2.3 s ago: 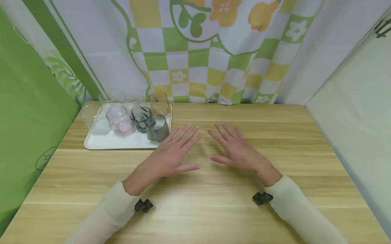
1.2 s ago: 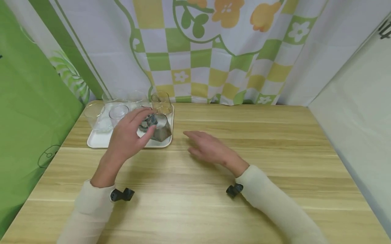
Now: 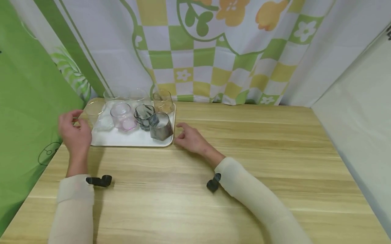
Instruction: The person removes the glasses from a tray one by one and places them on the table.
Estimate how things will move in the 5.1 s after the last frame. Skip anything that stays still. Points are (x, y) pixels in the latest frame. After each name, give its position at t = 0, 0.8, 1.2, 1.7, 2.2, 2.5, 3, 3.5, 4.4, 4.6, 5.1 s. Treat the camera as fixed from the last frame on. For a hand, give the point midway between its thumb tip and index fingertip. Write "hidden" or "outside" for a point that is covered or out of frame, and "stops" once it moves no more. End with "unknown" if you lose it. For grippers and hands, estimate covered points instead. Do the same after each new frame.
white rectangular tray: (134, 126) (134, 126) (134, 126) (133, 126) (136, 126) (141, 127) (152, 128) (165, 128) stops
smoky gray faceted glass: (161, 127) (161, 127) (161, 127) (161, 127) (164, 127) (169, 129) (181, 131) (193, 132) (197, 132) stops
amber glass: (163, 102) (163, 102) (163, 102) (163, 103) (166, 104) (171, 105) (183, 106) (195, 108) (198, 107) stops
dark green patterned glass: (145, 117) (145, 117) (145, 117) (145, 117) (147, 118) (153, 118) (165, 119) (178, 120) (181, 122) stops
pink glass: (124, 118) (124, 118) (124, 118) (124, 117) (127, 118) (132, 118) (144, 120) (157, 120) (160, 121) stops
clear gold-rimmed glass: (100, 116) (100, 116) (100, 116) (100, 116) (103, 116) (109, 117) (121, 117) (133, 116) (137, 118) stops
left hand: (86, 115) (95, 127) (97, 129) (97, 129) (100, 129) (105, 129) (117, 128) (128, 129) (132, 129) stops
right hand: (179, 133) (176, 132) (176, 131) (174, 132) (177, 133) (181, 134) (192, 136) (204, 137) (207, 136) (205, 131) (198, 127)

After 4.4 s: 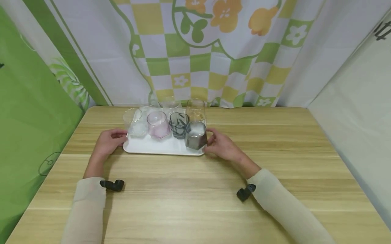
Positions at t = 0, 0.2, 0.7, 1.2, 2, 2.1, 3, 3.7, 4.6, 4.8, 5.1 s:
smoky gray faceted glass: (195, 136) (195, 136) (196, 136) (196, 136) (201, 133) (203, 132) (230, 119) (236, 115) stops
right hand: (206, 139) (203, 135) (197, 130) (195, 132) (201, 130) (202, 129) (231, 114) (237, 110) (240, 106) (238, 104) (227, 101)

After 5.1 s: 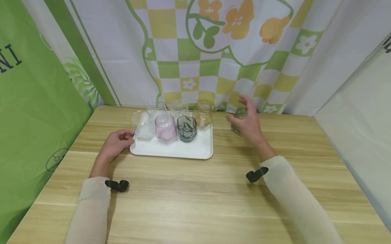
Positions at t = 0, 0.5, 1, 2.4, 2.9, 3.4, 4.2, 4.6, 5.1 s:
amber glass: (203, 115) (203, 115) (203, 114) (203, 113) (208, 108) (225, 107) (265, 104) (272, 106) (270, 115)
right hand: (235, 106) (213, 106) (207, 110) (205, 109) (210, 104) (227, 103) (268, 99) (275, 101) (273, 108)

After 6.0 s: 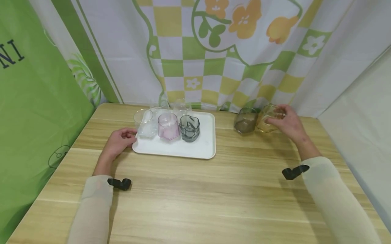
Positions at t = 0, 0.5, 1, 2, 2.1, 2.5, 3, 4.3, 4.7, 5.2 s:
amber glass: (269, 119) (265, 122) stops
right hand: (272, 113) (267, 116) (266, 117) (267, 115) (268, 113) (266, 111) (239, 119) (196, 125) (193, 124) (192, 126)

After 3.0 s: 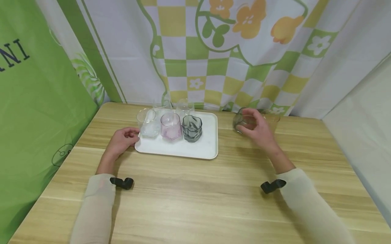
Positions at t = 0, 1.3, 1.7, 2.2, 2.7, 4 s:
dark green patterned glass: (192, 129) (192, 129) (192, 128) (192, 129) (192, 128) (212, 128)
right hand: (242, 119) (199, 125) (196, 124) (194, 126) (195, 127) (214, 126)

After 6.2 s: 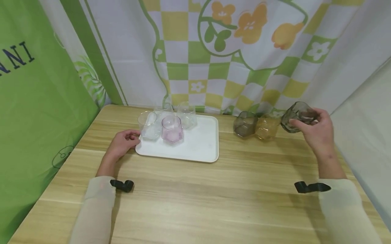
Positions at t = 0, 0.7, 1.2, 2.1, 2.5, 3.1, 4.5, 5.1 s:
dark green patterned glass: (297, 118) (293, 125) (289, 129) (287, 131) stops
right hand: (300, 115) (296, 122) (291, 126) (289, 128) (288, 128) (293, 125) (243, 127) (213, 132)

